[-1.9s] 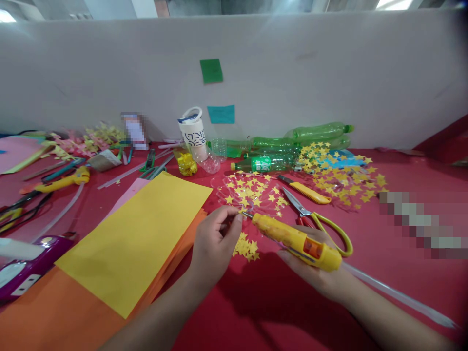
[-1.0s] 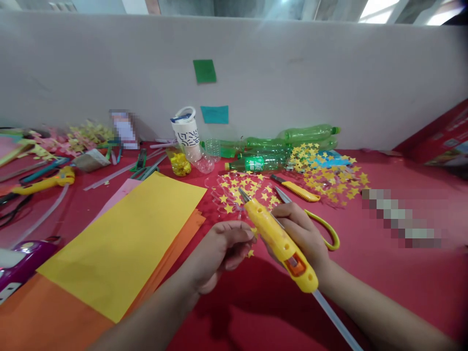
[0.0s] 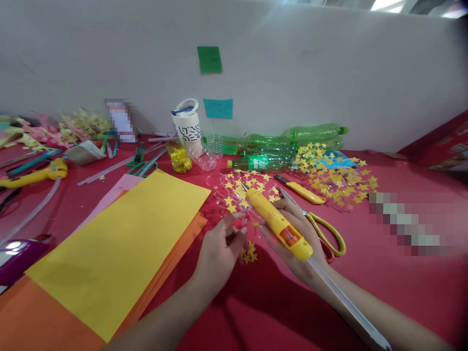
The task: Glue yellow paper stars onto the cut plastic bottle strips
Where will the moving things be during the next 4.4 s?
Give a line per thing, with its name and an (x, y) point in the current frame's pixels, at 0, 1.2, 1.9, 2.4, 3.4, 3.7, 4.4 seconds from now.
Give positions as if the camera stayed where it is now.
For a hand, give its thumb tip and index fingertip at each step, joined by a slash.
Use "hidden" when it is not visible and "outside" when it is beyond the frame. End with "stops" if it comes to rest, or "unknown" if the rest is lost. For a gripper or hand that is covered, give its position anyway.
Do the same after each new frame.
yellow hot glue gun: (278, 223) (269, 229) (297, 229) (303, 214) (299, 210) (304, 213) (316, 219)
yellow paper star: (256, 223) (251, 229) (248, 227) (245, 222) (225, 219) stops
left hand: (246, 227)/(246, 217) (252, 234)/(257, 231) (251, 227)/(250, 231) (246, 222)/(247, 218) (214, 205)/(212, 222) (211, 204)/(211, 214) (250, 250)/(246, 253)
right hand: (264, 229)/(267, 232) (258, 236)/(262, 236) (275, 224)/(277, 226) (284, 215)/(286, 216) (282, 215)/(284, 214) unknown

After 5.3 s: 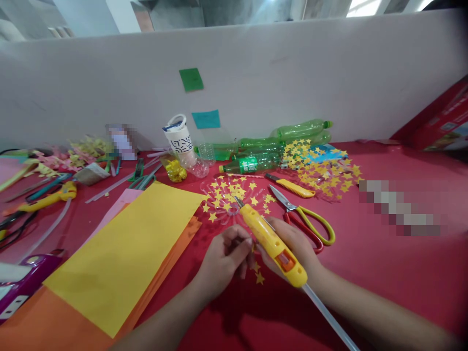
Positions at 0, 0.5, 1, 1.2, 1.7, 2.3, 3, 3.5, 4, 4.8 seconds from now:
yellow hot glue gun: (272, 244) (282, 230) (272, 243) (273, 243) (272, 242) (273, 239) (272, 255) (276, 241) (265, 223) (262, 233)
yellow paper star: (253, 248) (242, 229) (224, 215) (224, 215) (224, 215) (224, 216) (247, 245) (248, 232) (246, 228) (243, 232)
left hand: (251, 238)/(249, 247) (241, 230)/(240, 239) (223, 220)/(225, 225) (223, 220)/(225, 225) (223, 220)/(225, 225) (222, 222)/(225, 223) (244, 241)/(238, 254) (237, 232)/(238, 242) (220, 234)/(225, 222) (240, 241)/(246, 230)
right hand: (258, 248)/(266, 248) (262, 240)/(264, 239) (257, 251)/(268, 261) (256, 250)/(267, 259) (256, 250)/(266, 257) (257, 245)/(270, 254) (259, 240)/(255, 241) (262, 230)/(256, 231) (253, 230)/(253, 231) (249, 240)/(254, 241)

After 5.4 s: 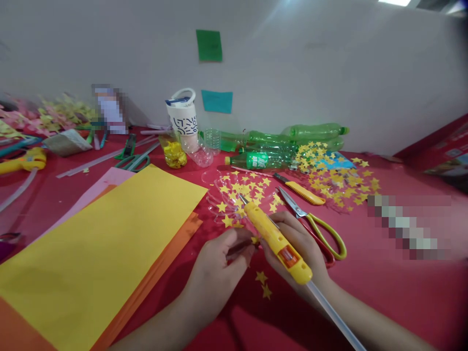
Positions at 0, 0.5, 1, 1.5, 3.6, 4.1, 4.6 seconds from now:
yellow hot glue gun: (277, 242) (276, 244) (299, 284) (297, 280) (291, 190) (287, 184) (317, 183)
yellow paper star: (254, 240) (253, 240) (252, 236) (252, 235) hidden (249, 222) (249, 222)
left hand: (255, 248)/(262, 235) (250, 243)/(258, 237) (254, 246)/(258, 240) (254, 246)/(258, 236) (225, 192)/(226, 194) (230, 182)/(228, 189) (211, 178)/(206, 176)
right hand: (263, 249)/(266, 248) (263, 250)/(263, 246) (274, 267)/(268, 255) (272, 267)/(269, 260) (281, 202)/(283, 200) (277, 196)/(278, 196) (301, 192)/(300, 188)

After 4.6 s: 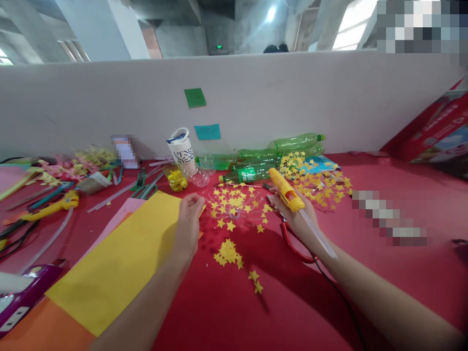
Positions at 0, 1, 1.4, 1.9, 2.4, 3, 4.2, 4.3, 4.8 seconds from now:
yellow hot glue gun: (286, 190) (297, 214) (287, 231) (275, 267) (282, 239) (284, 243) (280, 245) stops
yellow paper star: (254, 276) (262, 256) (266, 247) (263, 245) (260, 243) (233, 221) stops
left hand: (203, 198)/(200, 197) (255, 278)/(252, 284) (263, 252)/(267, 255) (259, 245)/(257, 266) (259, 246)/(261, 257) (232, 224)/(233, 232) stops
right hand: (274, 199)/(275, 195) (285, 222)/(284, 217) (271, 246)/(271, 240) (269, 258)/(268, 259) (265, 248)/(274, 248) (269, 254)/(271, 257) (266, 253)/(275, 263) stops

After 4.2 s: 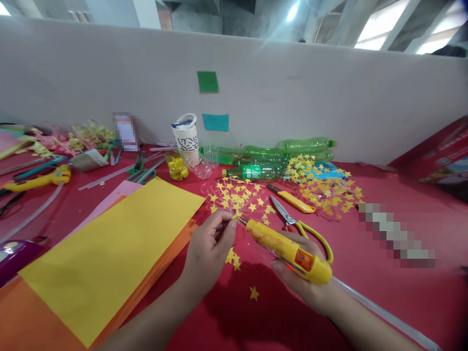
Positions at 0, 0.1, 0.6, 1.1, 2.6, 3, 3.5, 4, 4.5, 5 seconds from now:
yellow hot glue gun: (288, 252) (288, 251) (289, 252) (295, 244) (287, 263) (280, 227) (269, 230) (264, 227) (262, 226) (277, 250)
yellow paper star: (235, 216) (236, 216) (235, 218) (239, 221) (257, 247) (256, 226) (249, 230) (247, 226) stops
left hand: (236, 221)/(236, 229) (236, 221)/(236, 229) (236, 222)/(236, 227) (236, 225)/(238, 228) (253, 247)/(254, 260) (244, 236)/(244, 220) (247, 235)/(248, 222) (248, 242)/(253, 228) (250, 243)/(252, 224) (253, 241)/(252, 224)
right hand: (271, 259)/(282, 271) (272, 258)/(282, 270) (270, 258)/(281, 272) (275, 249)/(280, 255) (270, 249)/(264, 247) (266, 229)/(263, 228) (256, 233)/(255, 231) (252, 233)/(254, 230) (254, 232)/(252, 227) (256, 245)/(263, 247)

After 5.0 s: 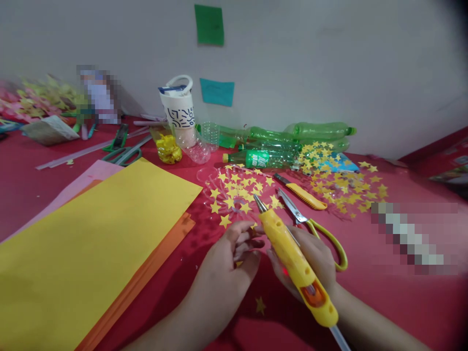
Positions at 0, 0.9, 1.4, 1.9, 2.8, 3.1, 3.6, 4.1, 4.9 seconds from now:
yellow hot glue gun: (298, 265) (320, 264) (340, 235) (310, 222) (338, 231) (334, 236) (335, 237) (335, 239) (336, 248)
clear cut-bottle strip decoration with stars: (240, 195) (241, 197) (249, 199) stops
yellow paper star: (253, 227) (249, 231) (232, 225) stops
yellow paper star: (260, 305) (260, 305) (260, 305) (260, 305) (261, 304) (256, 291) (256, 271) (255, 266) (268, 262)
left hand: (264, 251)/(262, 226) (250, 247)/(247, 214) (235, 229)/(238, 218) (219, 194)/(210, 181) (272, 324)/(274, 323) (265, 304)/(263, 295) (262, 278)/(261, 271) (264, 273)/(257, 275) (275, 273)/(273, 276)
right hand: (269, 255)/(279, 260) (285, 246)/(289, 246) (305, 231)/(300, 219) (290, 229)/(288, 211) (307, 232)/(306, 226) (303, 238)/(304, 225) (306, 239)/(304, 235) (308, 238)/(307, 236) (307, 244)/(311, 243)

